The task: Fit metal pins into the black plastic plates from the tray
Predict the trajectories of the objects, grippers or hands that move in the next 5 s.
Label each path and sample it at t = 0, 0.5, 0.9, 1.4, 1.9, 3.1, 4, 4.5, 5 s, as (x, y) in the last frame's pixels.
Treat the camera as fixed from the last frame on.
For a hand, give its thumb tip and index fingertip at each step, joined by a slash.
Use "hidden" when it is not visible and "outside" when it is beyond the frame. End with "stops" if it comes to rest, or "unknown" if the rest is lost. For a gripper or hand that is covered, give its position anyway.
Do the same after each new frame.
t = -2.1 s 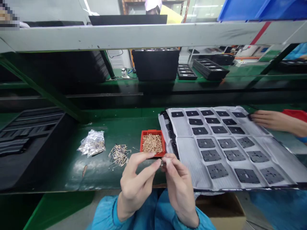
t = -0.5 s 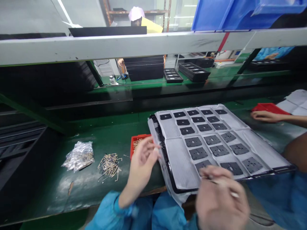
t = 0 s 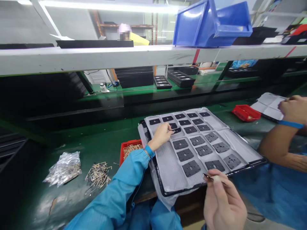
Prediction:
black plastic plate: (176, 130) (151, 168) (141, 170) (137, 173) (140, 176) (132, 182) (125, 189) (121, 216) (120, 226)
small bunch of metal pins: (208, 177) (153, 170) (143, 171) hidden hidden hidden hidden hidden hidden
left hand: (176, 131)/(174, 127) (151, 172)/(153, 168) (140, 175)/(144, 170) (135, 173)/(140, 172) (133, 167)/(132, 181) (137, 168)/(131, 179) (125, 179)/(131, 187) (124, 210)/(130, 197) (121, 223)/(131, 209)
right hand: (213, 178)/(212, 183) (156, 168)/(157, 171) (147, 169)/(146, 174) (143, 171)/(141, 175) (156, 176)/(153, 179) (147, 188)/(143, 198) (146, 181)/(138, 178) (138, 209)/(137, 214) (140, 220)/(134, 229)

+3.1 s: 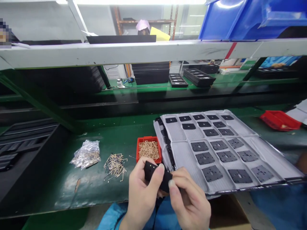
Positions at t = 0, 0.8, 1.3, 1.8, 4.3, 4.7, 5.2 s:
black plastic plate: (158, 176) (152, 182) (152, 209) (151, 218) (165, 207) (157, 188) (157, 188)
left hand: (165, 163)/(156, 173) (153, 173)/(158, 181) (156, 203)/(165, 191) (156, 214)/(169, 203) unknown
right hand: (171, 185)/(169, 194) (171, 177)/(164, 174) (172, 205)/(169, 209) (172, 215)/(165, 224) (178, 218)/(177, 214) (171, 175)/(167, 186) (169, 174)/(169, 187)

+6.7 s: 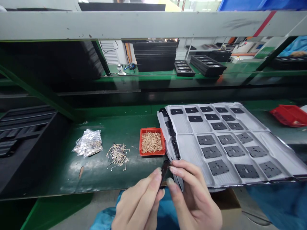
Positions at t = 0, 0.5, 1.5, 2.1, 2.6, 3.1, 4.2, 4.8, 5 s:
black plastic plate: (164, 172) (164, 176) (157, 178) (159, 185) (162, 183) (158, 181) (157, 189) (153, 181) (154, 178)
left hand: (153, 191)/(161, 178) (154, 192)/(160, 182) (144, 182)/(161, 181) (149, 202)/(163, 192) (152, 198)/(163, 191) (146, 196)/(158, 188) (154, 192)/(164, 185) (145, 171)/(152, 193) (144, 167)/(153, 186)
right hand: (173, 181)/(171, 171) (171, 178)/(169, 177) (176, 180)/(177, 172) (180, 184)/(172, 193) (175, 192)/(176, 200) (172, 181)/(167, 190) (176, 181)/(169, 188) (166, 182)/(163, 187) (165, 177)/(164, 169)

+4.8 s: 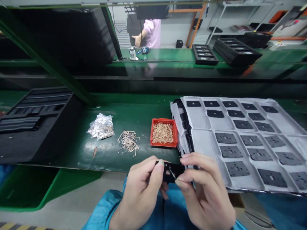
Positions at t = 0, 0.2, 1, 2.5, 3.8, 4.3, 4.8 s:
black plastic plate: (170, 172) (171, 170) (169, 172) (168, 181) (182, 206) (192, 220) (161, 90)
left hand: (161, 161)/(168, 184) (161, 158)/(168, 178) (162, 158)/(165, 172) (180, 181)/(166, 177) (185, 200)/(190, 198) outside/(205, 210) (123, 148)/(127, 150)
right hand: (185, 176)/(182, 182) (183, 171)/(181, 162) (180, 178)/(180, 186) (184, 194)/(185, 208) (198, 195)/(198, 214) outside (156, 86)/(160, 84)

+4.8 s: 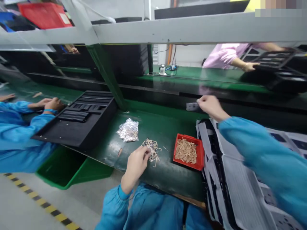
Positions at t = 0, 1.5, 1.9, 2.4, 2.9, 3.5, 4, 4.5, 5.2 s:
black plastic plate: (256, 143) (256, 143) (256, 143) (256, 143) (260, 133) (219, 173) (209, 174) (207, 174) (203, 176)
small bunch of metal pins: hidden (163, 163) (184, 154) (200, 175) outside (239, 171) (231, 170) (231, 174) hidden
left hand: (148, 154)/(151, 157) (159, 160)/(162, 163) (150, 140)/(154, 143) (199, 149)/(200, 142) (259, 139)/(257, 136) (222, 168)/(231, 171) (214, 170)/(221, 176) (212, 165)/(220, 173) (199, 155)/(203, 174)
right hand: (190, 102)/(192, 101) (163, 164)/(164, 171) (182, 158)/(180, 157) (209, 164)/(203, 179) outside/(306, 213) (240, 171)/(239, 180) (227, 169)/(227, 176) (222, 172)/(222, 176) (233, 176)/(226, 182)

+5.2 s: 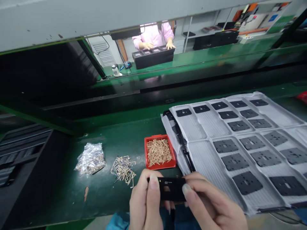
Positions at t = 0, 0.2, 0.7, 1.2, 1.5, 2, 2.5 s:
black plastic plate: (169, 188) (168, 195) (164, 201) (171, 199) (174, 214) outside outside
left hand: (151, 176)/(165, 192) (158, 182)/(164, 190) (161, 183)/(160, 205) (158, 182)/(162, 208) outside outside outside

